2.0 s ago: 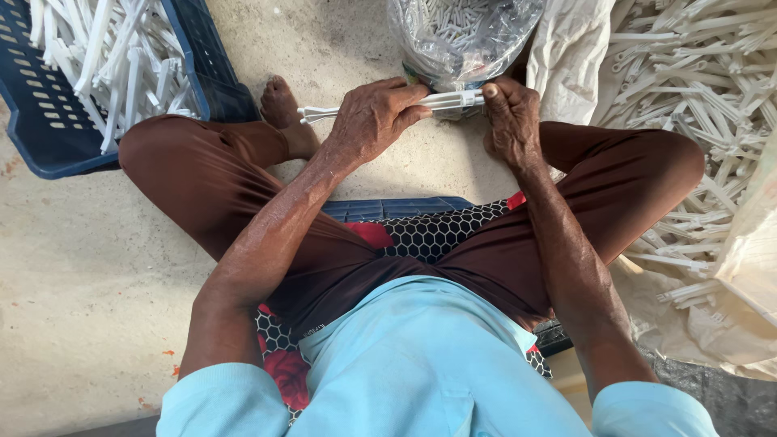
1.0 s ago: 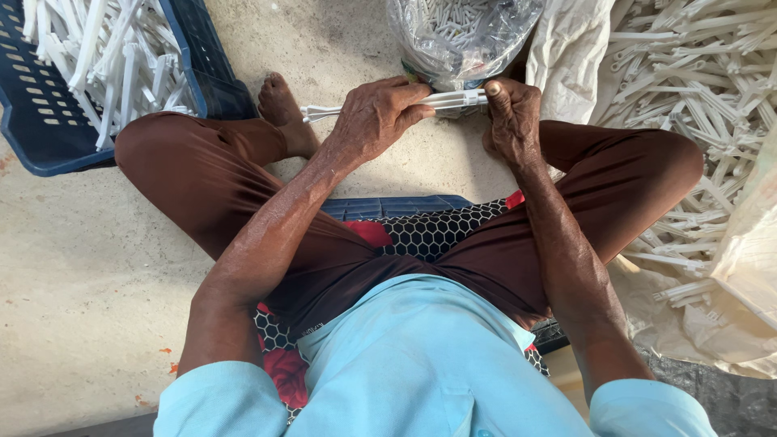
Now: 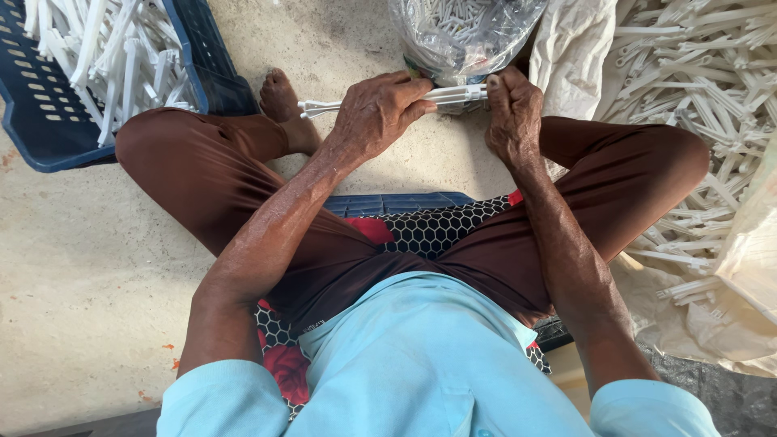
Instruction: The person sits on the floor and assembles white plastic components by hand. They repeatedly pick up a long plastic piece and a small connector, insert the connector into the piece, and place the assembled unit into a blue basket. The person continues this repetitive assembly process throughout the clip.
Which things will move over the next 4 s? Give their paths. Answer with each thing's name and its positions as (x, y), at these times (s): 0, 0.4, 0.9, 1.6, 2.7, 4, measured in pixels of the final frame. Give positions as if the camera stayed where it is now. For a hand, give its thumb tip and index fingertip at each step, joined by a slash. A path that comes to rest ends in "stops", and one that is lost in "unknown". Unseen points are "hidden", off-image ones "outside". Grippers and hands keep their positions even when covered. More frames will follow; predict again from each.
left hand: (435, 112)/(426, 98) (433, 111)/(423, 98) (433, 111)/(424, 95) (430, 106)/(421, 93) outside (336, 8)/outside
right hand: (497, 73)/(491, 96) (493, 82)/(494, 96) (493, 76)/(488, 107) (488, 78)/(489, 101) (511, 97)/(515, 78) (651, 99)/(662, 104)

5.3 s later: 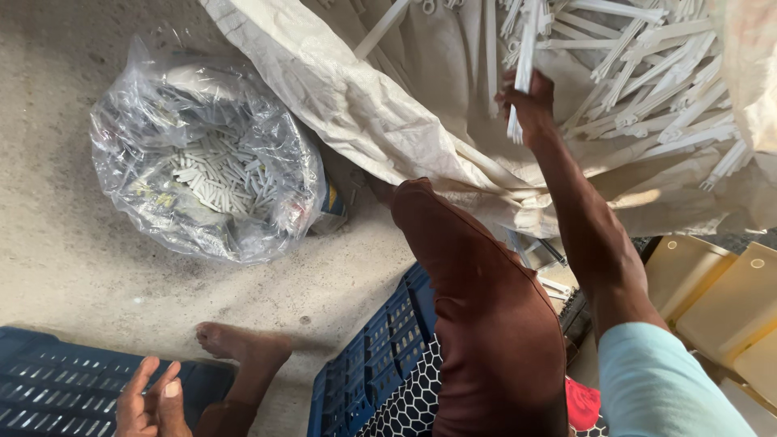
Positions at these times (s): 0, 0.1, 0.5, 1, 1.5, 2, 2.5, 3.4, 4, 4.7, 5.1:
long white plastic lever: (526, 63) (509, 38) (514, 55) (387, 239) outside (181, 420) (168, 403) (170, 436) (265, 409) (100, 413) (137, 390)
long white plastic lever: (492, 55) (492, 55) (503, 56) (360, 258) outside outside (147, 430) outside (260, 409) outside (143, 402)
long white plastic lever: hidden hidden (508, 68) (381, 289) (250, 433) (552, 275) (550, 260) hidden hidden hidden hidden
left hand: (168, 381)/(144, 369) (166, 381)/(143, 368) (168, 380)/(144, 364) outside/(174, 375) outside unknown
right hand: (499, 88)/(508, 62) (490, 70)/(496, 59) (491, 76)/(495, 67) (405, 348)/(394, 304) outside/(277, 409) (514, 275)/(515, 257) (559, 278)/(572, 264) (260, 436)/(254, 410) (283, 372)/(280, 377) (299, 173)/(296, 170) (290, 163)/(287, 162)

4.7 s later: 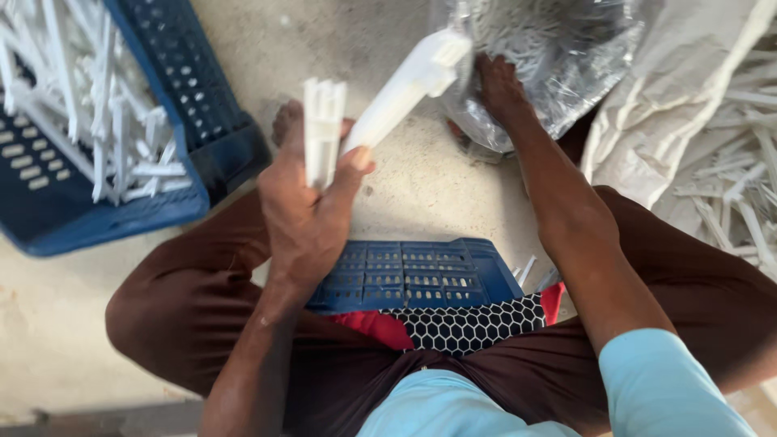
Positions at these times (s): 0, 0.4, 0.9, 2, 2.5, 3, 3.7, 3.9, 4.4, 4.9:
long white plastic lever: (376, 124) (426, 143) (418, 192) (418, 220) (442, 257) (438, 251) (433, 253) (431, 248) stops
long white plastic lever: (321, 152) (396, 153) (395, 192) (396, 210) (403, 240) (408, 245) (412, 240) (409, 241) (408, 228) (408, 233)
handful of small white connectors: hidden hidden (581, 104) (623, 257) (580, 256) (572, 248) (565, 255) (561, 244) hidden hidden
left hand: (365, 157)/(355, 128) (422, 164)/(410, 134) (417, 194)/(412, 153) (432, 224)/(425, 200) (446, 247)/(440, 227) (449, 249)/(440, 234) (452, 252)/(443, 229) (452, 252)/(443, 229) (446, 241)/(441, 221) (448, 246)/(442, 223)
right hand: (484, 90)/(482, 84) (516, 82)/(513, 77) (604, 86)/(592, 65) (637, 253)/(621, 243) (585, 256)/(593, 255) (568, 248)/(575, 242) (565, 263)/(566, 239) (564, 254)/(564, 232) (559, 253)/(565, 238) (563, 255)/(563, 239)

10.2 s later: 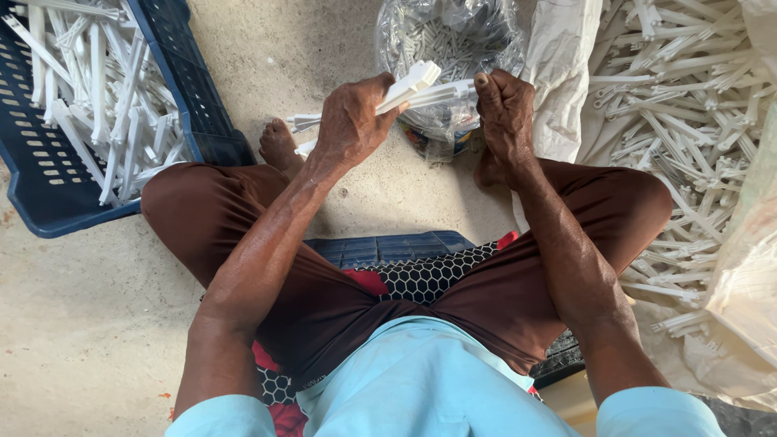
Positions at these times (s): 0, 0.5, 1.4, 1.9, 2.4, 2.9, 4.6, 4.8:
long white plastic lever: (374, 110) (374, 107) (376, 110) (380, 116) (380, 116) (376, 113) hidden (343, 80)
right hand: (481, 75)/(481, 104) (479, 85)/(487, 97) (481, 85)/(490, 96) (485, 74)/(491, 109) (487, 73)/(489, 112) (481, 79)/(480, 103) (473, 95)/(474, 85) (485, 92)/(487, 84)

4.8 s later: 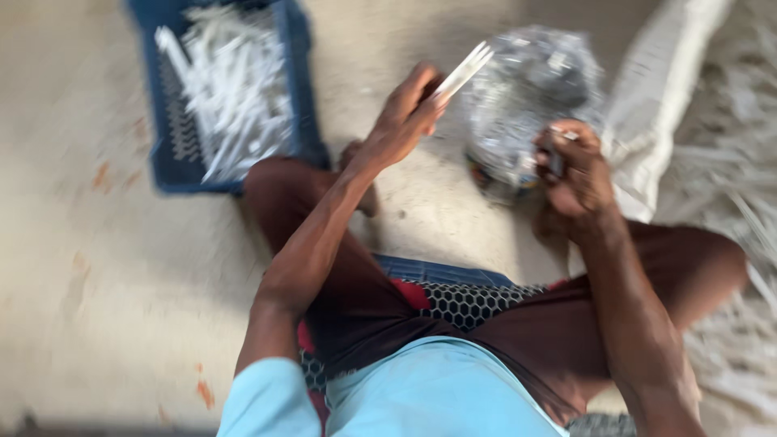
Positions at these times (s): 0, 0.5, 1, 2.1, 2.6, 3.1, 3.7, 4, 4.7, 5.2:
long white plastic lever: (431, 102) (465, 121) (451, 134) (420, 148) hidden hidden (428, 146) (410, 142) (401, 176) (445, 161)
handful of small white connectors: (560, 141) (572, 130) (569, 128) hidden hidden hidden hidden hidden hidden hidden
left hand: (445, 92)/(446, 90) (491, 125)/(485, 105) (484, 126)/(482, 131) (470, 141)/(473, 126) unknown
right hand: (558, 133)/(560, 126) (569, 120)/(574, 120) (561, 123)/(566, 121) (504, 133)/(506, 135) (387, 154)/(389, 153) (408, 150)/(409, 149) (411, 145)/(409, 145) (397, 144)/(395, 144) (471, 131)/(463, 130) (537, 136)/(533, 148)

